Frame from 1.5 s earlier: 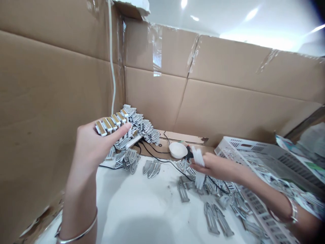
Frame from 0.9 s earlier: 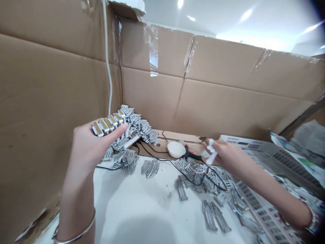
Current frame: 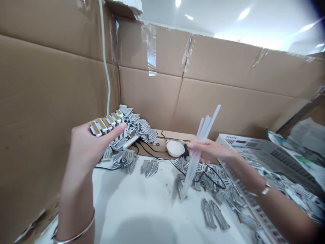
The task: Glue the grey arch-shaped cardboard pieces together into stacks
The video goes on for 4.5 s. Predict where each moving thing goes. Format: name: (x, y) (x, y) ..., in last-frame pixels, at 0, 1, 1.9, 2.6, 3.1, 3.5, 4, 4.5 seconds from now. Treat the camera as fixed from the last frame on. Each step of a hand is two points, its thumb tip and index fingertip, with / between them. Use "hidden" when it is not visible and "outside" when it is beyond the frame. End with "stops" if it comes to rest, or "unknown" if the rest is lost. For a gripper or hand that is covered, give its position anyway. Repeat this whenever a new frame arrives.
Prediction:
bundle of translucent glue sticks: (198, 150) (190, 145) (173, 116) (200, 120) (189, 152) (190, 140) (197, 138) (198, 127)
right hand: (189, 143)/(192, 155) (182, 136)/(184, 148) (182, 106)/(178, 117) (194, 110)/(193, 118) (179, 139)/(183, 150) (190, 127)/(189, 130) (191, 111)/(186, 124) (190, 118)/(187, 123)

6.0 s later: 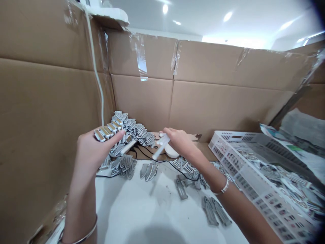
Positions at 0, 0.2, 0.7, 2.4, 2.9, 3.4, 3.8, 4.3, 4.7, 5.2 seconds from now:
bundle of translucent glue sticks: (163, 143) (183, 128) (170, 137) (169, 137) (167, 140) (166, 141) (176, 150) (172, 150) (187, 128) (172, 125)
stack of grey arch-shaped cardboard pieces: (109, 131) (113, 132) (113, 131) (113, 131) (114, 131) (114, 132) (116, 133) (114, 133) (117, 132) (118, 133)
left hand: (123, 134)/(116, 134) (125, 135)/(119, 134) (126, 134)/(119, 133) (127, 134)/(120, 134) (128, 134)/(119, 135) (127, 134)/(120, 134) (129, 137)/(123, 136) (128, 135)/(120, 135) (130, 135)/(122, 136) (132, 135)/(123, 137)
right hand: (162, 134)/(164, 139) (173, 120)/(168, 125) (168, 144)/(171, 151) (165, 134)/(164, 138) (163, 135)/(161, 136) (166, 137)/(166, 139) (170, 151)/(174, 154) (181, 144)/(177, 146) (182, 122)/(180, 127) (167, 129)/(171, 134)

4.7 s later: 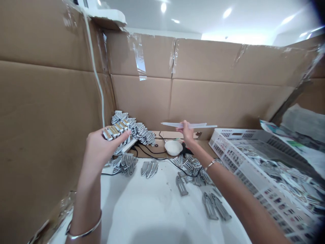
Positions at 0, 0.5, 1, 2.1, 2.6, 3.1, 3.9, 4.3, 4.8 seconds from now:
bundle of translucent glue sticks: (186, 125) (171, 123) (178, 122) (169, 134) (176, 123) (175, 127) (172, 136) (166, 129) (164, 129)
stack of grey arch-shaped cardboard pieces: (116, 130) (117, 131) (120, 131) (126, 132) stops
left hand: (129, 133)/(122, 134) (131, 132)/(122, 134) (134, 133)/(125, 136) (137, 135)/(129, 138) stops
right hand: (181, 120)/(179, 125) (167, 127)/(170, 132) (172, 117)/(170, 120) (176, 133)/(176, 134) (175, 116)/(175, 123) unknown

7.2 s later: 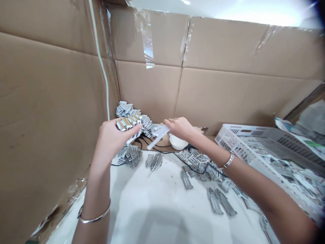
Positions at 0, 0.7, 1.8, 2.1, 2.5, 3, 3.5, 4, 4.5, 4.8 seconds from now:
bundle of translucent glue sticks: (160, 134) (168, 126) (190, 127) (216, 127) (217, 134) (231, 134) (226, 133) (226, 133) (234, 133) (236, 130)
stack of grey arch-shaped cardboard pieces: (129, 123) (128, 122) (135, 125) (163, 155) (178, 196) (191, 210) (191, 210) (177, 196) (175, 209) (175, 209)
left hand: (141, 126)/(133, 129) (140, 126)/(131, 129) (146, 130)/(138, 132) (167, 161)/(158, 162) (175, 202)/(171, 198) (206, 172)/(196, 165) outside (185, 238)/(201, 229) (205, 141)/(198, 135) (215, 150)/(211, 151)
right hand: (165, 126)/(167, 129) (171, 127)/(174, 131) (180, 123)/(180, 130) (216, 116)/(208, 126) (218, 123)/(214, 130) (229, 123)/(222, 132) (224, 123)/(217, 132) (223, 123)/(217, 132) (228, 123)/(221, 133) (225, 124)/(217, 136)

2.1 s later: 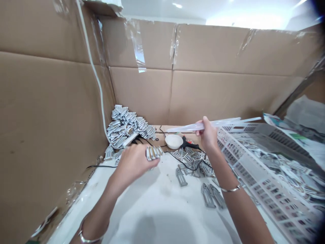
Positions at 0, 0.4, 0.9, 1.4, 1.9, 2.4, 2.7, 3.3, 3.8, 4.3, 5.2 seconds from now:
bundle of translucent glue sticks: (204, 125) (206, 131) (217, 130) (213, 130) (213, 130) (219, 129) (220, 127) (222, 128) (231, 127) (261, 127) (259, 129)
stack of grey arch-shaped cardboard pieces: (154, 153) (171, 191) (180, 202) (180, 202) (169, 192) (166, 204) stops
left hand: (158, 159)/(151, 161) (169, 198)/(165, 194) (192, 166)/(185, 161) outside/(211, 235) (178, 230)/(193, 221) (191, 138)/(187, 133) (202, 146)/(199, 148) (180, 155)/(176, 158) (163, 159)/(156, 166) (105, 182)/(98, 189) (98, 177)/(100, 177)
right hand: (204, 115)/(197, 124) (206, 121)/(203, 128) (215, 121)/(209, 129) (211, 121)/(205, 130) (210, 121)/(205, 129) (214, 121)/(208, 130) (210, 122)/(204, 133) (218, 119)/(211, 129) (227, 117)/(220, 127) (259, 117)/(255, 125) (262, 118)/(258, 125)

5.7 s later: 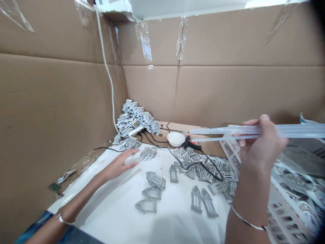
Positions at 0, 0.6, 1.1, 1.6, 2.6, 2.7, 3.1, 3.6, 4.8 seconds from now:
bundle of translucent glue sticks: (256, 131) (266, 132) (271, 132) (271, 132) (271, 133) (271, 133) (270, 132) (265, 132) (192, 140)
left hand: (137, 162)/(140, 153) (114, 158)/(113, 160) (130, 170)/(131, 171) unknown
right hand: (261, 116)/(256, 126) (272, 118)/(264, 128) (273, 118)/(262, 128) (274, 118)/(263, 127) (273, 119)/(263, 128) (274, 119)/(263, 128) (272, 118)/(259, 127) (266, 119)/(256, 127) (173, 139)/(169, 155)

